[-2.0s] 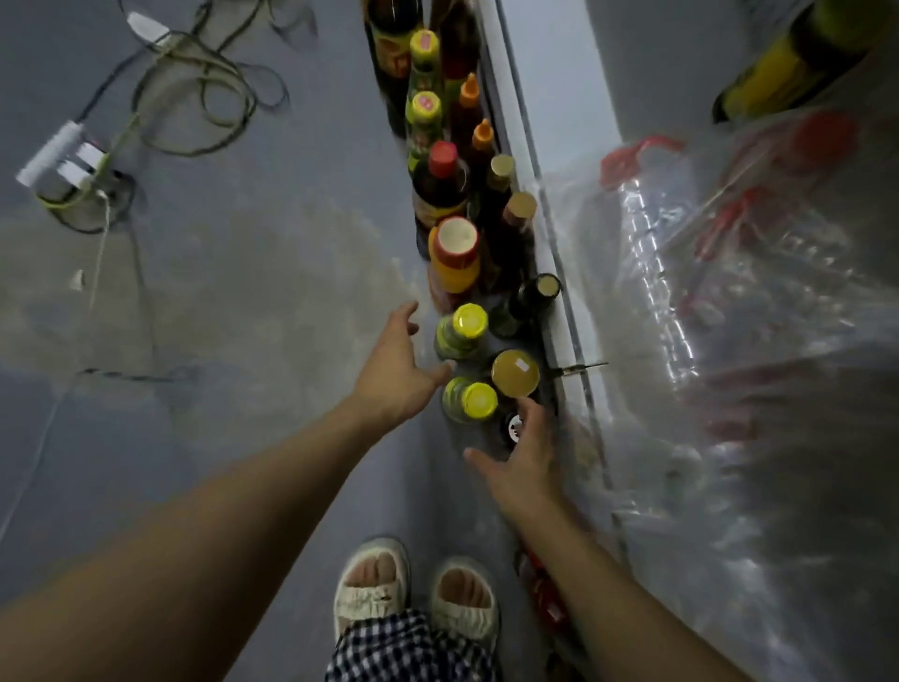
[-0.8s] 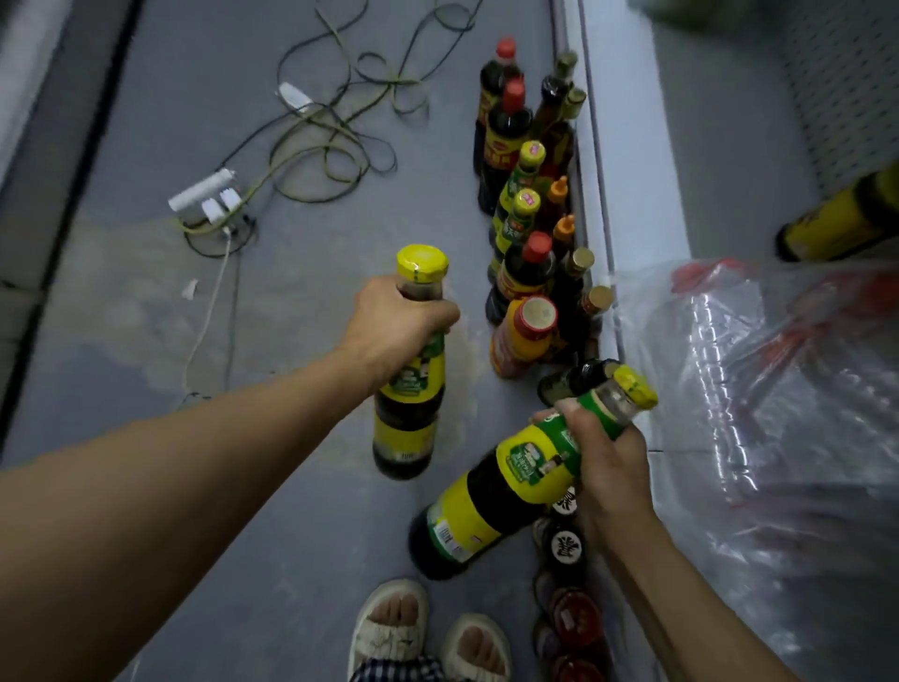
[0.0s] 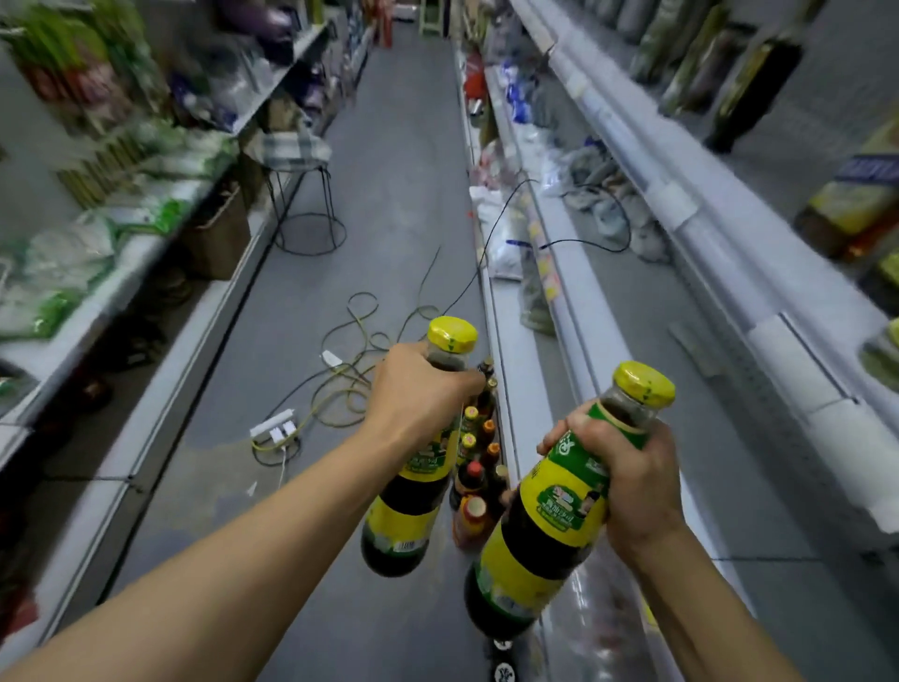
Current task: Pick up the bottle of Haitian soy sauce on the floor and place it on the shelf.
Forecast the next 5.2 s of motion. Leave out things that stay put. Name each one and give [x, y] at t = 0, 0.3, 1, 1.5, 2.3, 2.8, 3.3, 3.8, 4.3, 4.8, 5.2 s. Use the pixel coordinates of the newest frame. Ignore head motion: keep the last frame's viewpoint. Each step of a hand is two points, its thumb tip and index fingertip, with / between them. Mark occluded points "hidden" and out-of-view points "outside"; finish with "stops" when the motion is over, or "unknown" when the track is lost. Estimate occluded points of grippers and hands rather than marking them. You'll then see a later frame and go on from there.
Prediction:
yellow-capped sauce bottle with green and yellow label: [419, 457] [498, 471] outside outside hidden hidden hidden hidden hidden hidden hidden
yellow-capped sauce bottle with green and yellow label: [562, 506] [756, 567] hidden hidden hidden hidden hidden hidden hidden hidden hidden
left hand: [477, 374]/[456, 381] [573, 370]/[558, 380] outside unknown
right hand: [559, 424]/[559, 436] [738, 419]/[719, 435] unknown

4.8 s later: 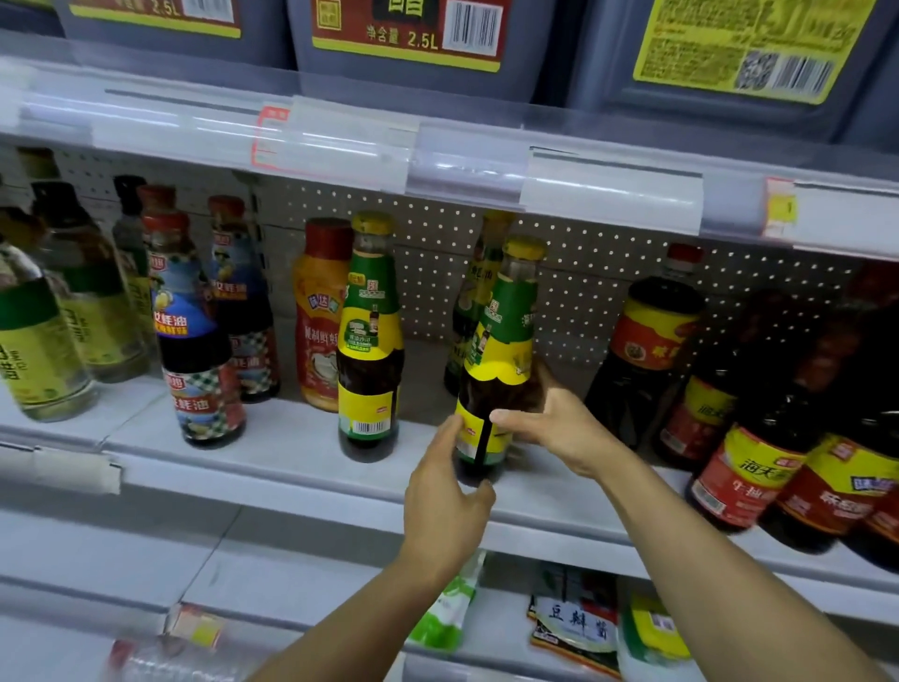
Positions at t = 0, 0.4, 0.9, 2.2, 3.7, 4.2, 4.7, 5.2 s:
yellow-capped sauce bottle with green and yellow label: [369, 342] [369, 342] [369, 342] [369, 342] [371, 341] [400, 344] [404, 345] [428, 355]
yellow-capped sauce bottle with green and yellow label: [496, 366] [479, 350] [482, 346] [487, 332] [469, 320] stops
left hand: [485, 480]/[462, 405] [460, 465]/[441, 392] [465, 481]/[444, 397] [457, 452]/[448, 388] [367, 467]/[350, 381] [373, 443]/[393, 386] [376, 475]/[382, 391] [377, 466]/[395, 400]
right hand: [484, 419]/[498, 360] [445, 401]/[492, 366] [502, 468]/[498, 385] [481, 431]/[498, 369] [393, 442]/[397, 370] [415, 472]/[416, 395] [396, 456]/[417, 396] [417, 466]/[452, 399]

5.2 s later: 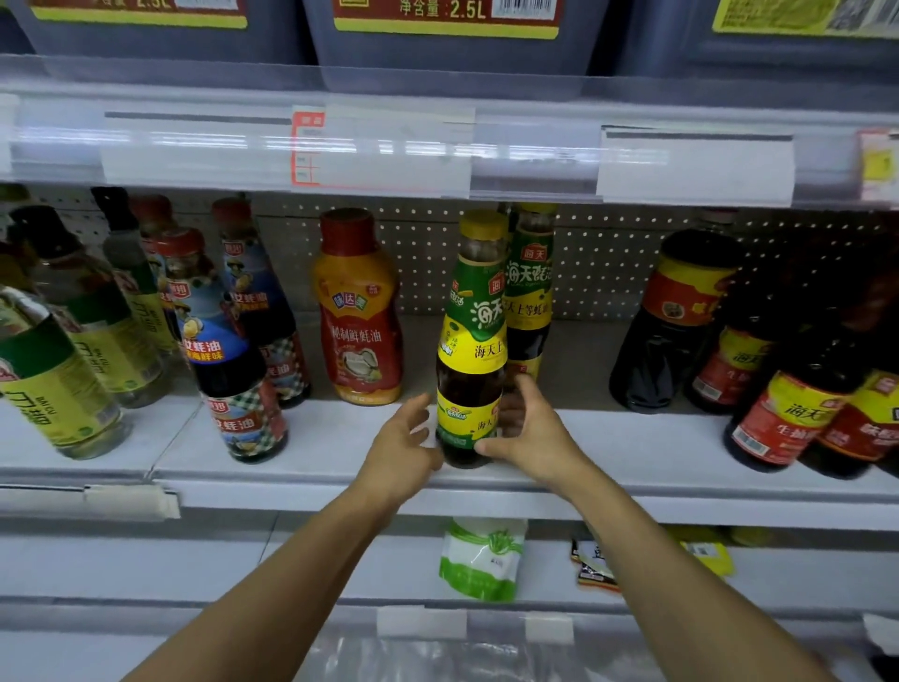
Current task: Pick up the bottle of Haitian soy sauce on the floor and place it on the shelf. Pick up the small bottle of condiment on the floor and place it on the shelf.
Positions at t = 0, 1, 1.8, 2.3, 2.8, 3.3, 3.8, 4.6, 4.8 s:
yellow-capped sauce bottle with green and yellow label: [472, 345] [536, 346] [537, 346] [538, 345] [544, 350] [544, 350] [544, 350] hidden hidden
left hand: [433, 459]/[438, 390] [490, 480]/[492, 399] [493, 489]/[492, 408] [498, 490]/[492, 410] [494, 482]/[467, 404] [431, 544]/[402, 477] outside outside outside
right hand: [470, 451]/[492, 380] [511, 464]/[541, 393] [511, 466]/[538, 398] [506, 465]/[534, 401] [531, 482]/[551, 391] [474, 550]/[484, 489] outside/[321, 662] outside outside

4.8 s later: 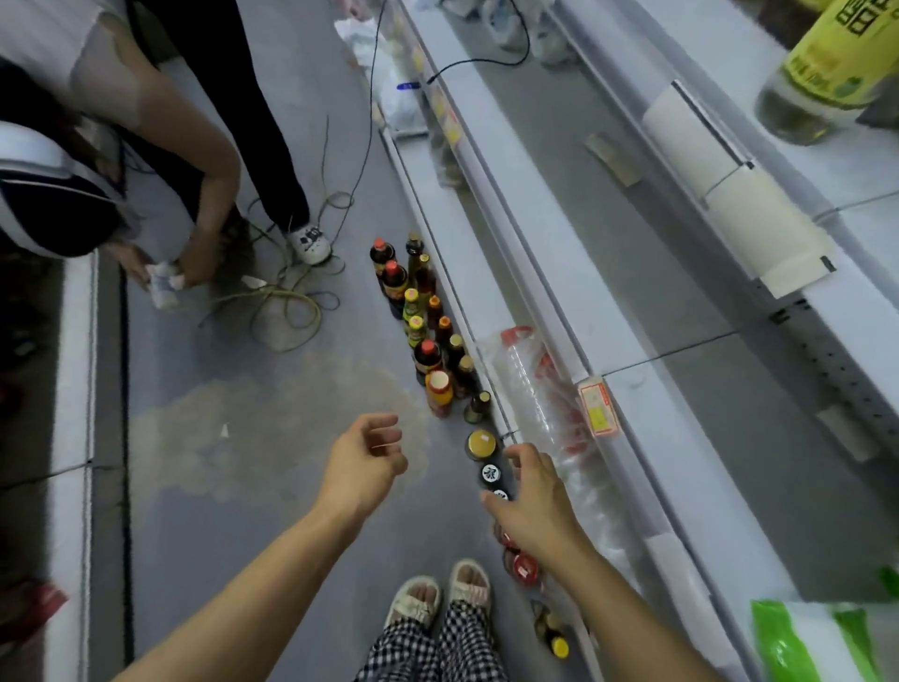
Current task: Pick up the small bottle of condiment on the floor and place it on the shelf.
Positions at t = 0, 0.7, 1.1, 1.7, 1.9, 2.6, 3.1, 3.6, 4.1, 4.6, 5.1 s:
slim black-capped sesame oil bottle with beige label: [478, 408] [478, 408] [478, 408] [476, 403] [477, 402] [453, 423] [452, 425] [450, 425] [446, 422] [409, 375] [391, 344]
left hand: [393, 457]/[401, 424] [428, 430]/[425, 408] [428, 413]/[424, 392] [443, 411]/[440, 391] [443, 411]/[440, 392] [438, 403]/[435, 383] [434, 408]/[431, 385] [444, 438]/[441, 410] [454, 433]/[448, 413] [418, 385]/[412, 367] [404, 350]/[393, 334]
right hand: [482, 488]/[502, 446] [479, 451]/[494, 428] [450, 425]/[466, 406] [474, 406]/[489, 391] [468, 407]/[485, 392] [445, 433]/[457, 412] [445, 436]/[456, 414] [467, 446]/[469, 415] [476, 431]/[477, 410] [455, 378]/[460, 359] [457, 350]/[461, 330]

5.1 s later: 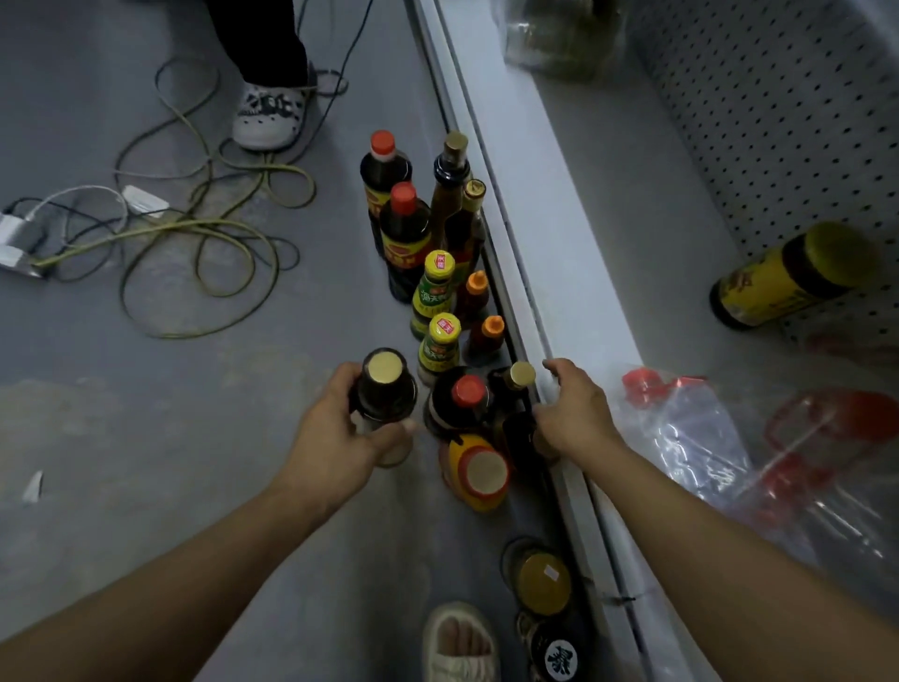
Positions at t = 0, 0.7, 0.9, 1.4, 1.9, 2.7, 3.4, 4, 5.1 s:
slim black-capped sesame oil bottle with beige label: [385, 401] [378, 379] [372, 381] [325, 336] hidden hidden hidden hidden hidden
small square gold-capped bottle with yellow label: [507, 389] [502, 383] [508, 378] [558, 318] hidden hidden hidden hidden hidden
left hand: [418, 416]/[395, 373] [406, 388]/[378, 349] [401, 390]/[370, 351] [387, 338]/[320, 265] unknown
right hand: [535, 407]/[544, 358] [509, 385]/[514, 362] [515, 378]/[526, 356] [585, 294]/[611, 269] unknown

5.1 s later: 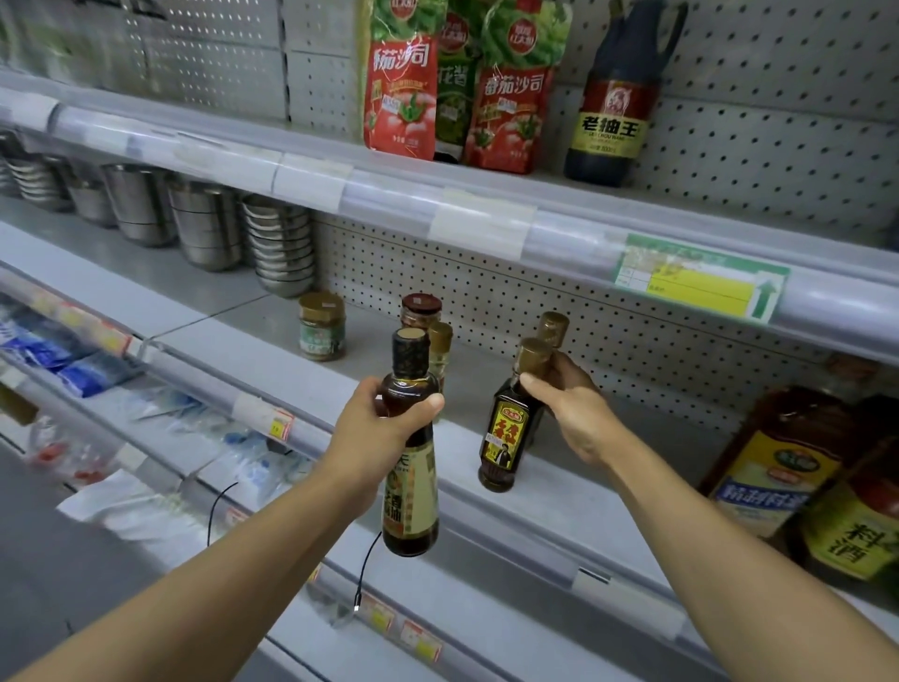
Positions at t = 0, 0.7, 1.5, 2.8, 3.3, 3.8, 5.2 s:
slim black-capped sesame oil bottle with beige label: [410, 446] [404, 453] [547, 446] [649, 450] [643, 420] [627, 402] [604, 390]
left hand: [438, 391]/[415, 382] [434, 400]/[411, 391] [578, 394]/[547, 380] [590, 461]/[603, 474] [599, 444]/[597, 451] [581, 435]/[581, 443] [559, 474]/[559, 476]
right hand: [517, 378]/[517, 356] [521, 425]/[528, 381] [597, 463]/[593, 422] [626, 522]/[632, 474] [625, 481]/[632, 453] [594, 460]/[612, 432] [617, 492]/[648, 455]

